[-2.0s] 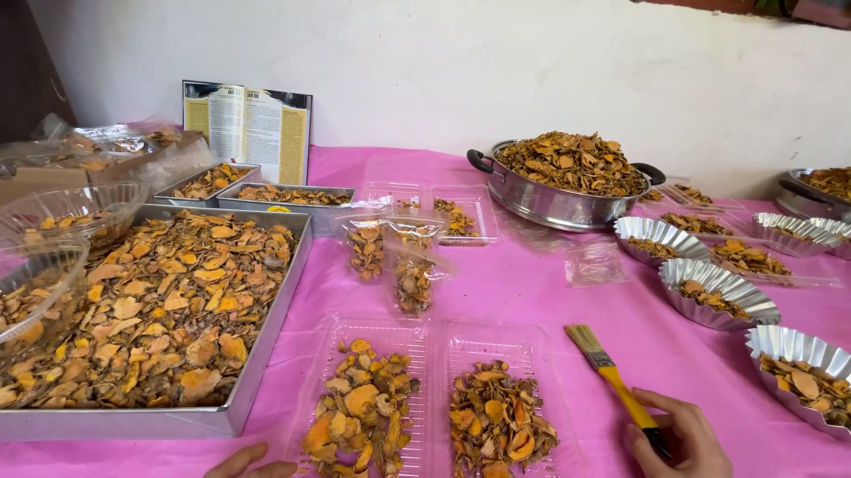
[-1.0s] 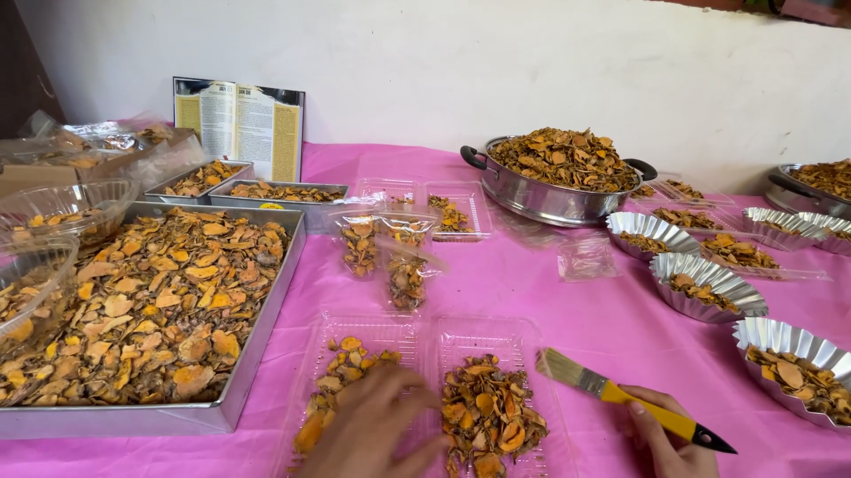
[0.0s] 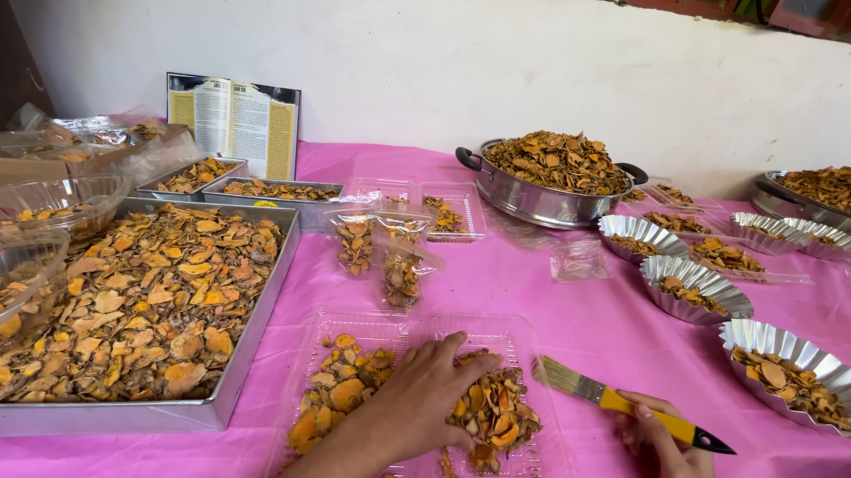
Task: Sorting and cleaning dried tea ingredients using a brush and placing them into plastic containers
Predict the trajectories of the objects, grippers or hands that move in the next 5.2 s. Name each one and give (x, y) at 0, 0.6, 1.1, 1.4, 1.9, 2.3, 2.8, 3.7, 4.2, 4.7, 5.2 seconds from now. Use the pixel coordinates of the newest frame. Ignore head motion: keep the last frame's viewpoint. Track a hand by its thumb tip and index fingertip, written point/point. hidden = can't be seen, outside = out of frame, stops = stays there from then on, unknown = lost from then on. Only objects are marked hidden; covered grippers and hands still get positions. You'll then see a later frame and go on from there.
yellow-handled brush: (621, 401) (609, 462) (572, 453) (570, 415) (598, 415) (590, 389) (602, 412) (588, 411) (586, 403) (572, 418) (603, 387)
left hand: (470, 452)/(498, 360) (457, 405)/(481, 351) (471, 477)/(488, 357) (465, 471)/(489, 356) (466, 463)/(454, 457) (465, 456)/(456, 411) (493, 471)/(478, 464) (483, 471)/(481, 432) (485, 470)/(467, 457) (483, 448)/(469, 416) (454, 402)/(455, 403)
right hand: (640, 408)/(621, 398) (648, 468)/(623, 437) (587, 468)/(568, 442) (585, 434)/(569, 406) (627, 405)/(601, 396) (614, 400)/(590, 381) (633, 404)/(607, 405) (618, 412)/(593, 402) (611, 413)/(588, 398) (596, 428)/(574, 406) (633, 411)/(613, 379)

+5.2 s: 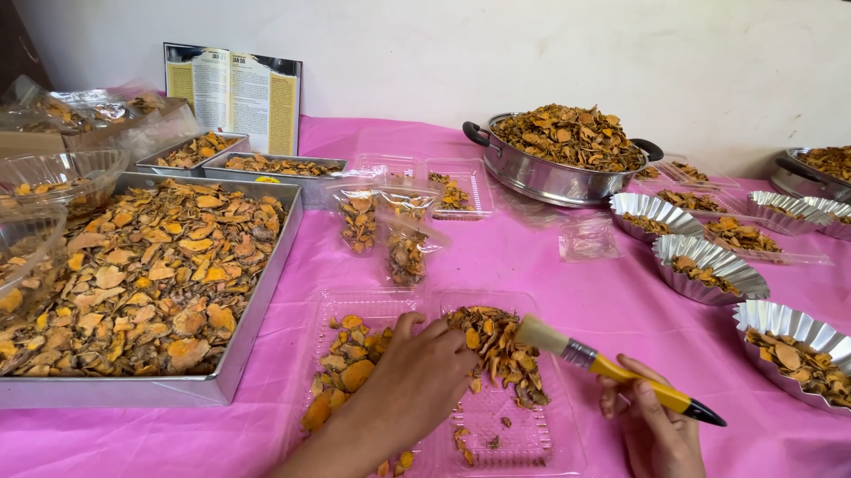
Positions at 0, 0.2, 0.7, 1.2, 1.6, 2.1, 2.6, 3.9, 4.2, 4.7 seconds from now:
yellow-handled brush: (610, 368) (615, 371) (606, 380) (626, 379) (624, 387) (610, 396) (601, 380) (608, 425) (616, 403) (611, 394)
left hand: (459, 381)/(459, 382) (485, 403)/(485, 367) (456, 368)/(490, 369) (459, 373)/(486, 384) (463, 372)/(480, 380) (466, 377)/(488, 380) (470, 382)/(475, 381) (466, 398)/(466, 399) (466, 402)/(466, 400) (471, 406)/(467, 405)
right hand: (640, 392)/(620, 360) (653, 387)/(627, 360) (643, 394)/(616, 368) (666, 379)/(638, 367) (665, 381)/(635, 371) (650, 390)/(618, 380) (627, 405)/(605, 378) (638, 418)/(614, 410) (651, 415)/(625, 392) (650, 395)/(617, 380)

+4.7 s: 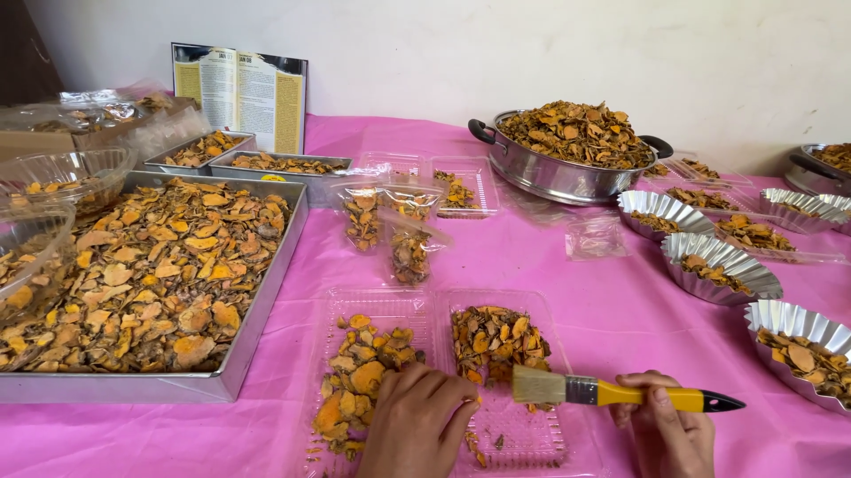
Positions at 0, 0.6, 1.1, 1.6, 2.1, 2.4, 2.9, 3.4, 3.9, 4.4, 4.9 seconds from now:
yellow-handled brush: (617, 393) (595, 395) (606, 422) (624, 393) (637, 400) (618, 411) (630, 399) (628, 403) (665, 371) (656, 378) (656, 382)
narrow dried orange slice: hidden hidden (497, 382) (509, 376) (519, 379) (521, 380) (524, 380) (521, 381) (526, 388) (542, 436) (542, 436)
left hand: (474, 404)/(470, 402) (486, 409)/(483, 413) (481, 391)/(484, 389) (504, 392)/(495, 363) (510, 391)/(509, 382) (510, 396)/(512, 382) (512, 397)/(513, 383) (517, 394)/(515, 385) (515, 388)/(523, 383) (491, 369)/(508, 364) (482, 365)/(503, 372)
right hand: (656, 394)/(623, 379) (623, 402)/(598, 387) (646, 415)/(614, 397) (664, 411)/(630, 387) (678, 406)/(644, 390) (668, 407)/(632, 397) (672, 407)/(634, 392) (672, 405)/(637, 392) (707, 380)/(692, 377) (699, 377)/(674, 372) (701, 378)/(666, 372)

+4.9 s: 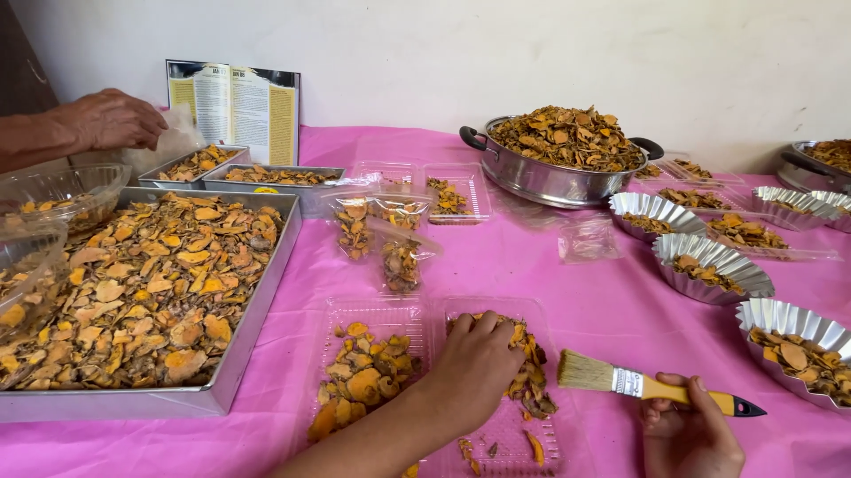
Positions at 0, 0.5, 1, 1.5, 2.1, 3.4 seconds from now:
yellow-handled brush: (653, 386) (623, 389) (623, 373) (625, 375) (618, 393) (647, 393)
small dried orange slice: hidden (515, 342) (513, 349) (515, 356) (516, 368) (521, 445)
left hand: (477, 373)/(498, 380) (514, 339)/(521, 342) (510, 353)/(516, 354) (509, 364)/(513, 359) (509, 369)/(518, 371) (460, 364)/(492, 357)
right hand: (697, 381)/(663, 376) (670, 393)/(636, 375) (655, 396)/(629, 370) (660, 386)/(631, 367) (668, 395)/(633, 379) (692, 383)/(656, 375)

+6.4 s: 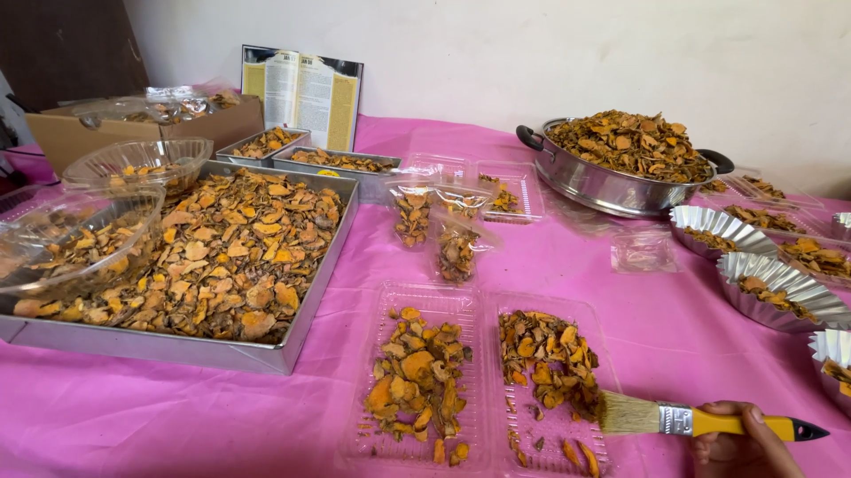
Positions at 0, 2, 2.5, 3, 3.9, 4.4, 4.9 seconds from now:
yellow-handled brush: (702, 421) hidden hidden (752, 452) (767, 453) (755, 450) (747, 456)
left hand: (366, 466)/(385, 448) (620, 306)/(633, 283) (615, 263)/(615, 263) (548, 447)/(550, 434) (540, 348)/(567, 353) (507, 332)/(548, 326) (569, 425)/(577, 426)

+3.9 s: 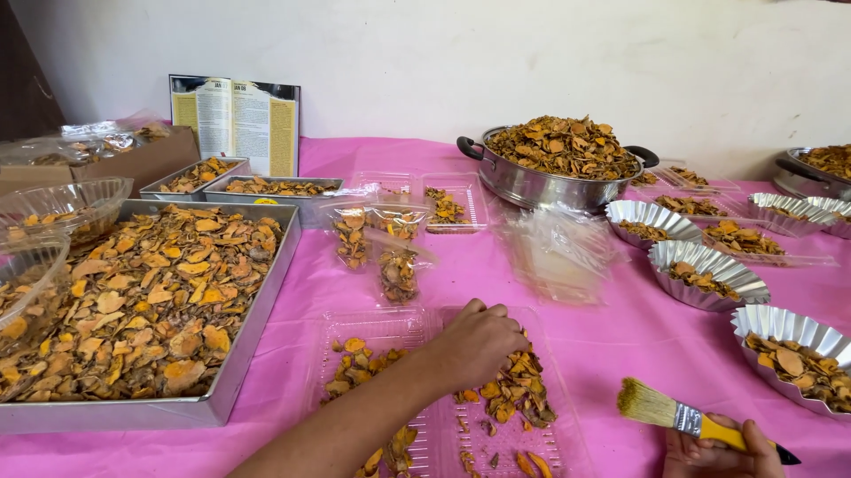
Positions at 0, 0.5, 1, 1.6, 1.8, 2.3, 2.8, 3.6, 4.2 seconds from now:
yellow-handled brush: (705, 425) (699, 423) (700, 429) (696, 421) (673, 411) (624, 398) (616, 420) (628, 401) (629, 410)
large dried orange slice: hidden hidden hidden hidden (504, 390) (517, 380) (517, 378) (523, 386) (524, 392)
left hand: (492, 354)/(518, 355) (455, 343)/(492, 332) (516, 427)/(523, 427) (510, 448)/(515, 425) (488, 409)/(498, 386) (516, 405)/(506, 365) (504, 400)/(515, 373) (516, 409)/(518, 379) (525, 419)/(519, 385)
right hand: (745, 424)/(716, 425) (736, 417)/(706, 408) (768, 405)/(728, 404) (732, 405)/(700, 407) (716, 395)/(681, 401) (660, 399)/(634, 392) (650, 409)/(624, 411) (660, 409)/(638, 406) (670, 411)/(639, 400)

